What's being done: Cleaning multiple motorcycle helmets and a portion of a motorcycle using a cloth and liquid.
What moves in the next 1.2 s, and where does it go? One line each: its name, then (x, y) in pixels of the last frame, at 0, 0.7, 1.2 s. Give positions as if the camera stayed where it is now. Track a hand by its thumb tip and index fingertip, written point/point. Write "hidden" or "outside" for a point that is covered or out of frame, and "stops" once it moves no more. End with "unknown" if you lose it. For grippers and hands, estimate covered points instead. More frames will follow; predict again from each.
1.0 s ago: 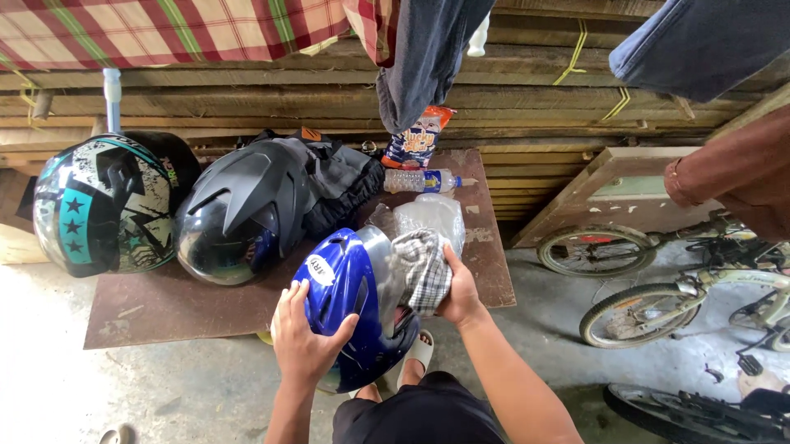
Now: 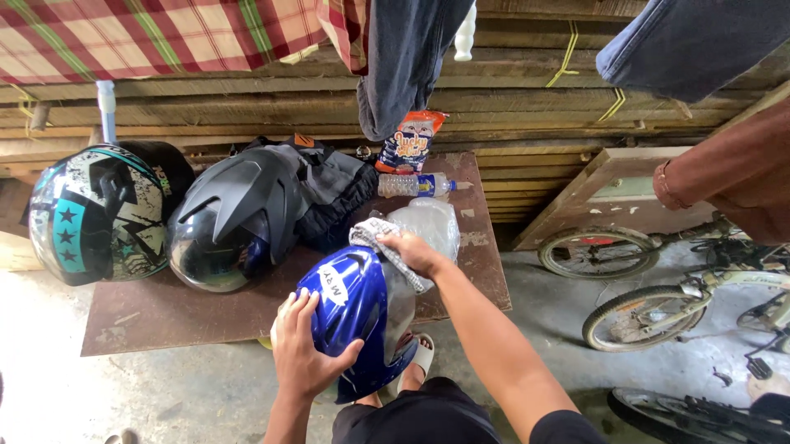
blue motorcycle helmet: (358, 318) (348, 306) (355, 295)
gray and white checkered cloth: (389, 244) (377, 271) (417, 269)
left hand: (358, 340)/(314, 295) (345, 324)/(298, 287) (355, 298)/(301, 273)
right hand: (380, 239)/(372, 243) (381, 251)/(363, 262) (438, 246)/(417, 245)

